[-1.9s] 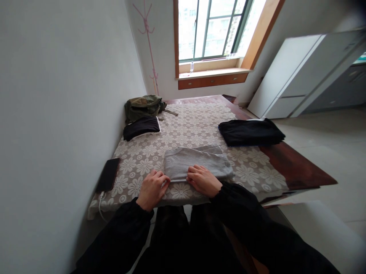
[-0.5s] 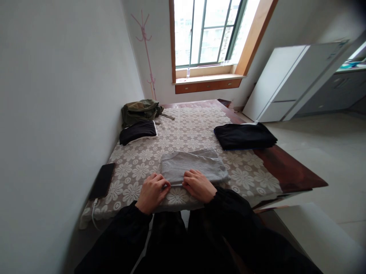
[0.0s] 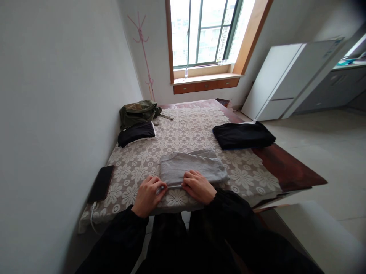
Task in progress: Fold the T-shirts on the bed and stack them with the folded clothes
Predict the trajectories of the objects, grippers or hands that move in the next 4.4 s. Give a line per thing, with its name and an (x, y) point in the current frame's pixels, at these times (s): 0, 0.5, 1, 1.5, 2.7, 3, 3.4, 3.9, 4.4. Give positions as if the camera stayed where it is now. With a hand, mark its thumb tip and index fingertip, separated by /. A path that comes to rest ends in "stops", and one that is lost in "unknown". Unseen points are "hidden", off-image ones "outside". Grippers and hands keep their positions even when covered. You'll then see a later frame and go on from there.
left hand: (166, 188)/(166, 190) (165, 189)/(165, 190) (165, 188)/(166, 190) (205, 186)/(204, 182) (167, 165)/(161, 165) (167, 165)/(162, 168) (169, 168)/(167, 159) (168, 172)/(167, 158) (167, 173)/(166, 157)
right hand: (183, 186)/(184, 189) (197, 183)/(198, 187) (210, 181)/(211, 185) (210, 181)/(212, 184) (218, 176)/(212, 173) (217, 175)/(212, 172) (192, 203)/(184, 199) (182, 188)/(179, 184) (220, 159)/(210, 158)

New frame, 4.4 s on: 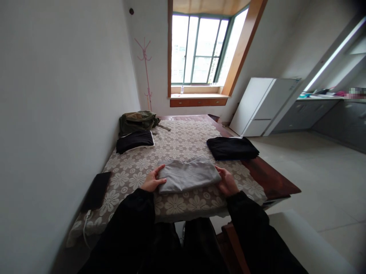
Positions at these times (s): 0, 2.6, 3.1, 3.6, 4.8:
gray T-shirt: (189, 176) hidden (234, 139) hidden (238, 144)

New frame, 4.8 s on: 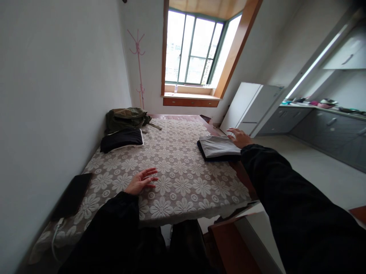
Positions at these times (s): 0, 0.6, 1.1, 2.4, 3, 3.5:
black T-shirt with printed panel: (121, 139) (121, 139) (121, 139) (133, 129) (167, 237) (166, 226)
left hand: (155, 178)/(155, 170) (154, 177)/(155, 169) (153, 174)/(154, 169) (106, 124)/(118, 121) (142, 242)/(139, 218) (178, 271)/(182, 232)
right hand: (228, 136)/(226, 131) (208, 147)/(211, 141) (170, 162)/(170, 155) (168, 162)/(166, 159) (200, 238)/(193, 241) (202, 241)/(186, 239)

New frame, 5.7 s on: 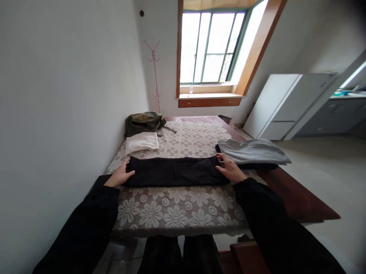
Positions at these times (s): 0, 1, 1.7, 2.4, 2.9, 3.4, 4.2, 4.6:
black T-shirt with printed panel: (174, 171) (174, 172) (175, 192) (174, 190) (179, 197) (175, 216) (175, 211) (174, 212)
left hand: (134, 169)/(131, 158) (118, 174)/(119, 171) (131, 180)/(132, 175) (137, 165)/(138, 162) (99, 195)/(101, 185) (73, 264)/(95, 246) (143, 165)/(139, 164) (143, 163)/(143, 164)
right hand: (216, 165)/(214, 154) (231, 177)/(229, 177) (221, 178)/(219, 174) (215, 165)/(211, 161) (273, 205)/(267, 200) (268, 232)/(258, 234) (202, 165)/(203, 163) (204, 163)/(203, 162)

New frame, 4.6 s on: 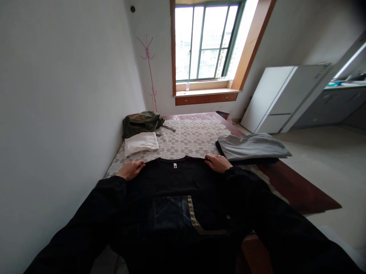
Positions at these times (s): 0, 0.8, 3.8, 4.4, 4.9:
black T-shirt with printed panel: (178, 213) (178, 202) (179, 213) (178, 215) (181, 218)
left hand: (145, 166)/(144, 166) (147, 153)/(146, 153) unknown
right hand: (206, 162)/(205, 161) (204, 149)/(204, 149) (268, 258)/(261, 250) (254, 261)/(252, 268) (259, 225)/(258, 220)

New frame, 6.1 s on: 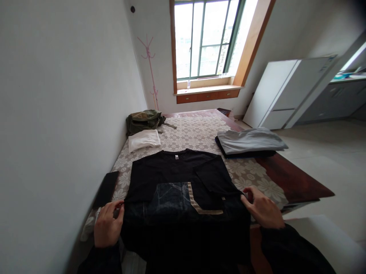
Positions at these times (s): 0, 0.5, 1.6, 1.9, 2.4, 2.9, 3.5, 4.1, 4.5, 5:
left hand: (121, 206)/(122, 203) (121, 199)/(123, 197) (154, 178)/(152, 168) (153, 178)/(152, 168) (154, 178)/(152, 168) (154, 179)/(155, 168) (152, 174)/(147, 164) (157, 170)/(152, 161) (158, 168)/(152, 158) (158, 168)/(152, 157)
right hand: (242, 195)/(244, 195) (240, 190)/(243, 194) (205, 182)/(206, 170) (207, 197)/(207, 179) (207, 191)/(203, 182) (197, 173)/(193, 162) (202, 171)/(200, 161) (199, 170)/(198, 159) (196, 166)/(197, 155) unknown

